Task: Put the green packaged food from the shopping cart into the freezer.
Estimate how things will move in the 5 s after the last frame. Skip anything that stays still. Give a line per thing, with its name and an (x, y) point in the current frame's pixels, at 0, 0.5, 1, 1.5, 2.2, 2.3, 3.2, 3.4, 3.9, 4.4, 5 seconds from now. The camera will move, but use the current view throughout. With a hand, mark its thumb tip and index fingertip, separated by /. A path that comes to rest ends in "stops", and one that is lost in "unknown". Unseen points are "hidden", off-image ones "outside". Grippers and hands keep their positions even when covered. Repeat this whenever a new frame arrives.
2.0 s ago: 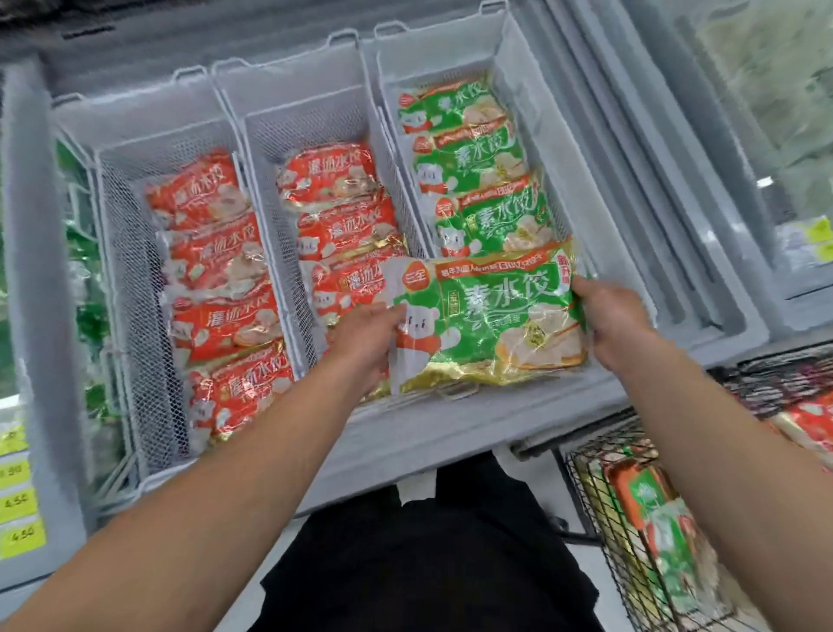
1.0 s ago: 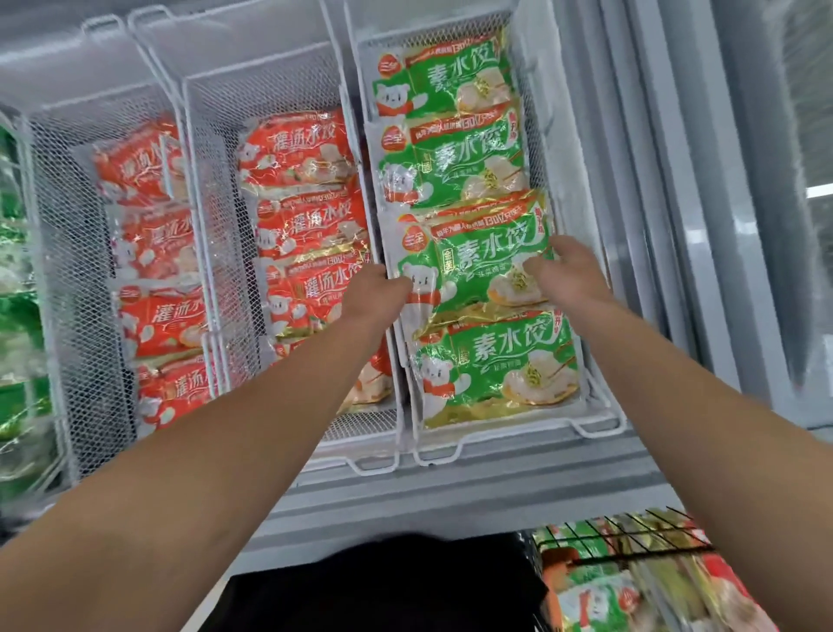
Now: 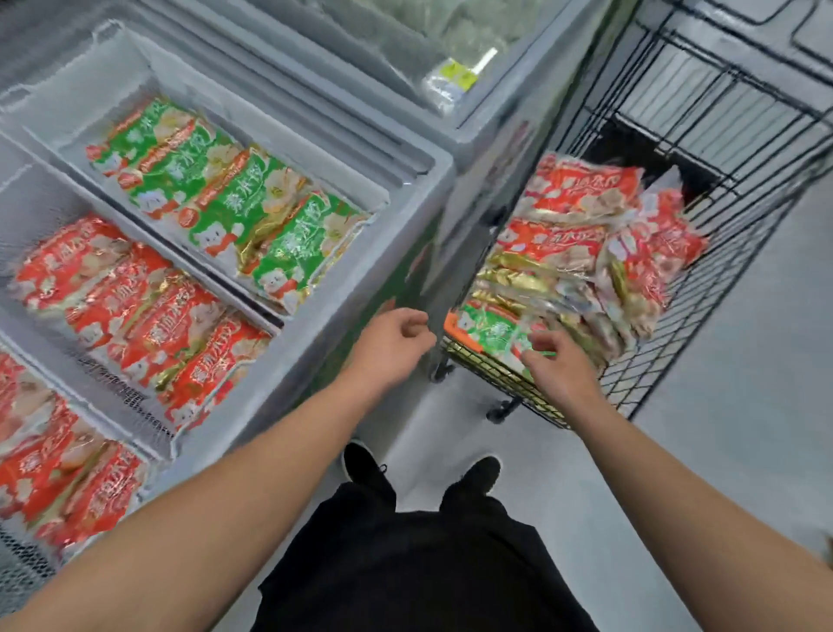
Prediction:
green dumpling bag: (510, 341) (510, 341) (551, 366) (520, 357) (536, 344) (552, 340) (358, 354) (287, 346) (218, 273) (199, 190) (198, 168)
left hand: (435, 338)/(432, 322) (568, 360)/(555, 345) (535, 338)/(519, 328) (511, 326)/(512, 325) (518, 313)/(521, 315) (530, 310)/(533, 315) (257, 408)/(266, 421) (164, 409)/(178, 418) (98, 313)/(91, 321) (112, 192)/(115, 196) (133, 170)/(123, 185)
right hand: (522, 350)/(526, 338) (641, 398)/(637, 385) (580, 374)/(581, 369) (574, 369)/(579, 371) (600, 358)/(605, 356) (622, 353)/(625, 353) (435, 319)/(433, 319) (344, 302)/(349, 297) (246, 201)/(247, 204) (207, 112)/(210, 116) (204, 127)/(214, 129)

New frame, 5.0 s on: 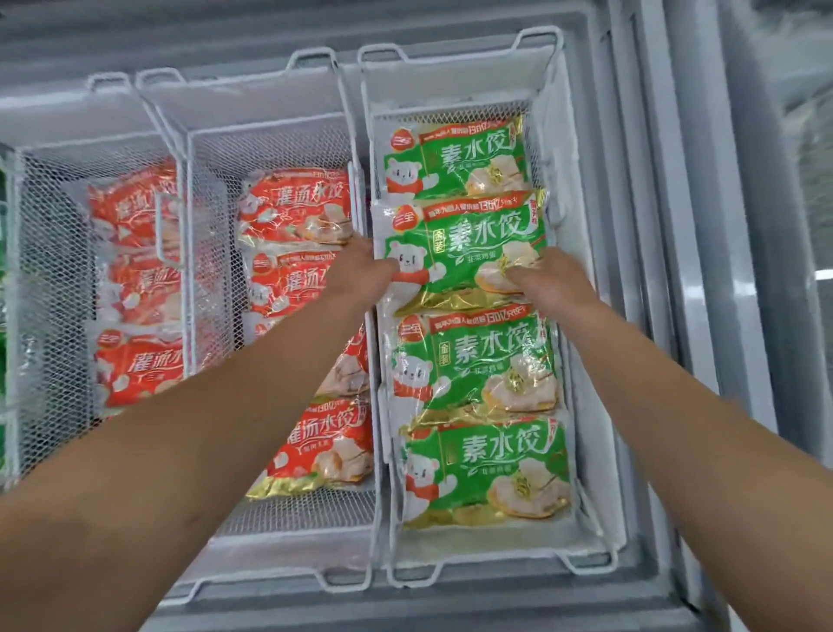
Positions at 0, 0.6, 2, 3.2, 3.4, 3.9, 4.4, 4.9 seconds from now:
left hand: (394, 262)/(375, 248) (343, 542)/(352, 486) outside outside/(547, 625) outside outside outside outside
right hand: (507, 269)/(517, 261) (441, 560)/(478, 510) outside outside outside outside outside outside

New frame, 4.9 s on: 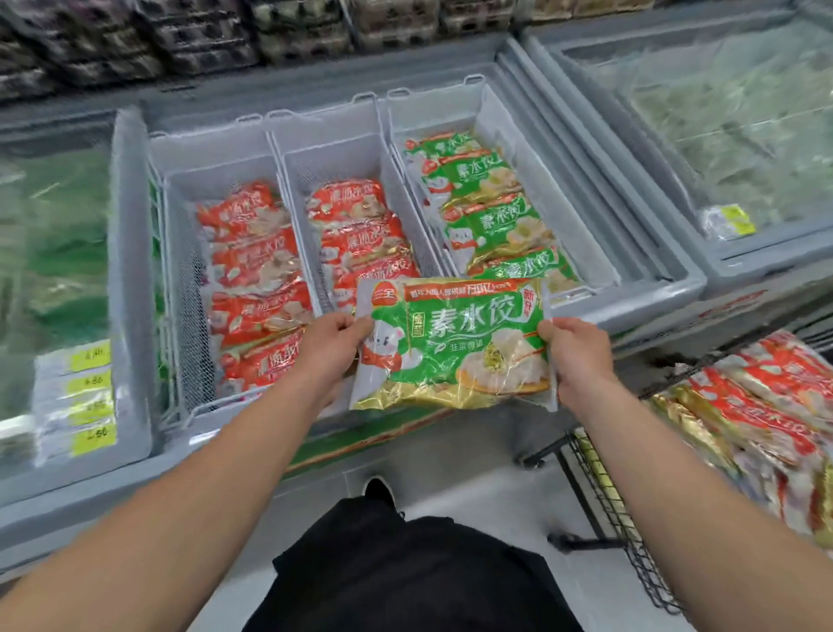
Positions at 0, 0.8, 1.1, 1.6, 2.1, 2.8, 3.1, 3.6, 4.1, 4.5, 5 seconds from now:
green dumpling bag: (453, 343) (439, 207) (448, 157) (436, 131) stops
green dumpling bag: hidden hidden hidden hidden hidden hidden hidden (644, 474) (644, 474) (653, 466) (627, 485)
left hand: (372, 318)/(362, 336) (384, 202)/(375, 203) (403, 151)/(403, 152) (404, 123)/(405, 123) (418, 131)/(403, 135) (465, 278)/(463, 272) (536, 346)/(530, 334) (696, 483)/(687, 469) (715, 470)/(696, 452) (667, 458)/(650, 441) (633, 450)/(616, 433)
right hand: (535, 325)/(533, 326) (497, 167)/(492, 169) (496, 123)/(491, 125) (470, 109)/(474, 108) (463, 132)/(466, 129) (531, 296)/(537, 284) (604, 388)/(609, 376) (783, 597)/(778, 582) (757, 563)/(753, 560) (676, 517)/(682, 526) (645, 526)/(649, 534)

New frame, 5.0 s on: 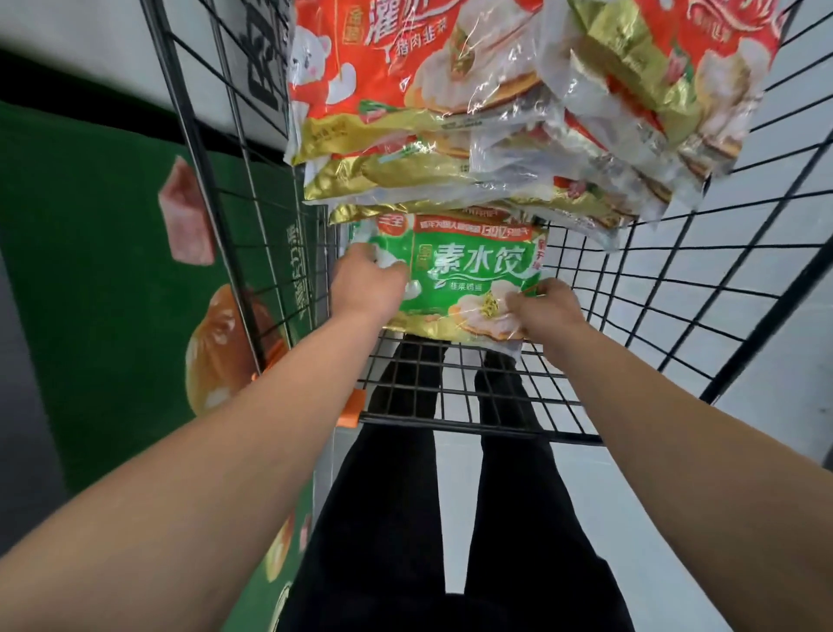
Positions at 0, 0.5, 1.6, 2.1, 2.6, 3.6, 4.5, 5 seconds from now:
green dumpling bag: (449, 280) (466, 286) outside outside outside outside stops
left hand: (401, 263)/(374, 249) (382, 276)/(390, 282) outside outside outside outside (439, 516)/(399, 433) (443, 340)/(412, 302)
right hand: (504, 301)/(518, 291) (534, 286)/(534, 286) outside outside outside outside (673, 515)/(677, 447) (562, 353)/(564, 322)

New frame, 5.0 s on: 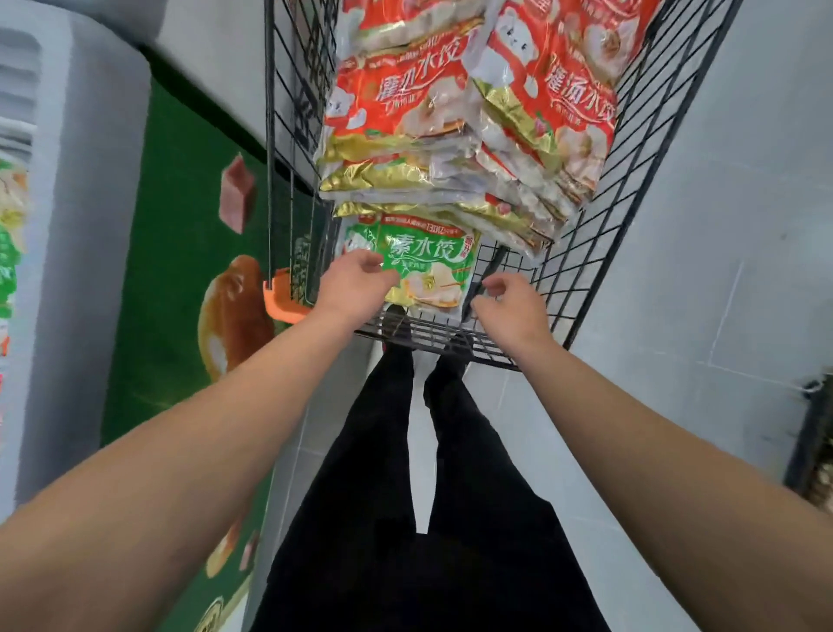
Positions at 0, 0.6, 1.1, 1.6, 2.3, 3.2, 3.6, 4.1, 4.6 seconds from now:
green dumpling bag: (410, 265) (413, 262) (439, 272) (434, 277) (281, 287) outside outside outside outside
left hand: (399, 269)/(383, 252) (386, 247)/(370, 235) (379, 250)/(371, 247) (375, 246)/(378, 253) (131, 371)/(119, 399) outside outside outside outside
right hand: (480, 296)/(485, 282) (457, 269)/(468, 275) (503, 280)/(500, 277) (499, 272)/(502, 271) (394, 234)/(381, 243) outside outside outside outside

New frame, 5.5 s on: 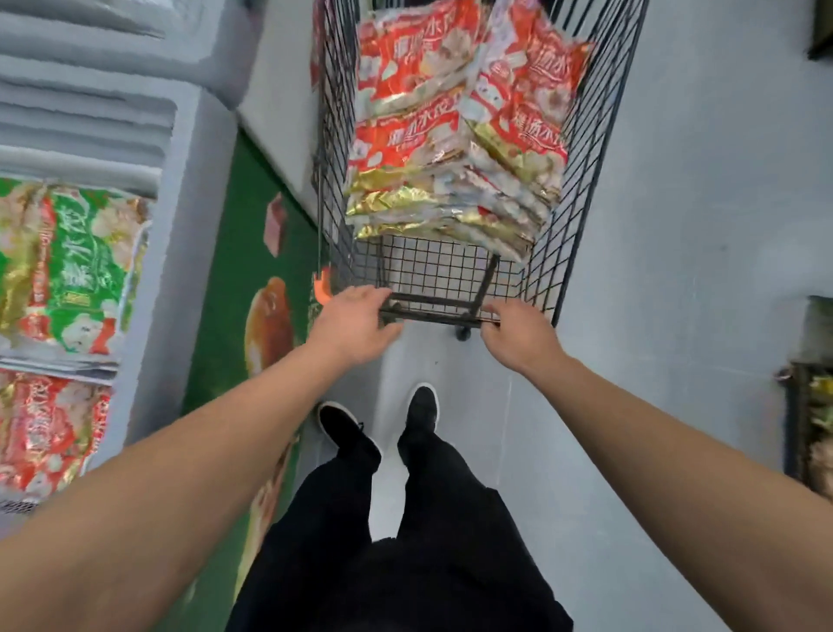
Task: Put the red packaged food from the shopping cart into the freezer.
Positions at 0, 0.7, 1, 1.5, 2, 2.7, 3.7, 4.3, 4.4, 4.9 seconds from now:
black wire shopping cart: (462, 143) (451, 200) (451, 231) (445, 242) (453, 249) stops
red dumpling bag: (517, 130) (517, 130) (517, 130) (517, 130) (487, 246) (411, 268) (103, 434) (37, 474) (56, 470) (74, 467)
left hand: (401, 321)/(387, 296) (353, 381)/(357, 340) (328, 437)/(337, 390) (325, 445)/(328, 426) (441, 231)/(425, 222) (349, 272)/(360, 258) outside outside outside outside
right hand: (488, 322)/(485, 312) (471, 366)/(464, 362) (448, 424)/(443, 417) (437, 452)/(433, 445) (477, 309)/(489, 291) (481, 235)/(472, 246) (3, 435)/outside outside outside (23, 460)/(14, 466)

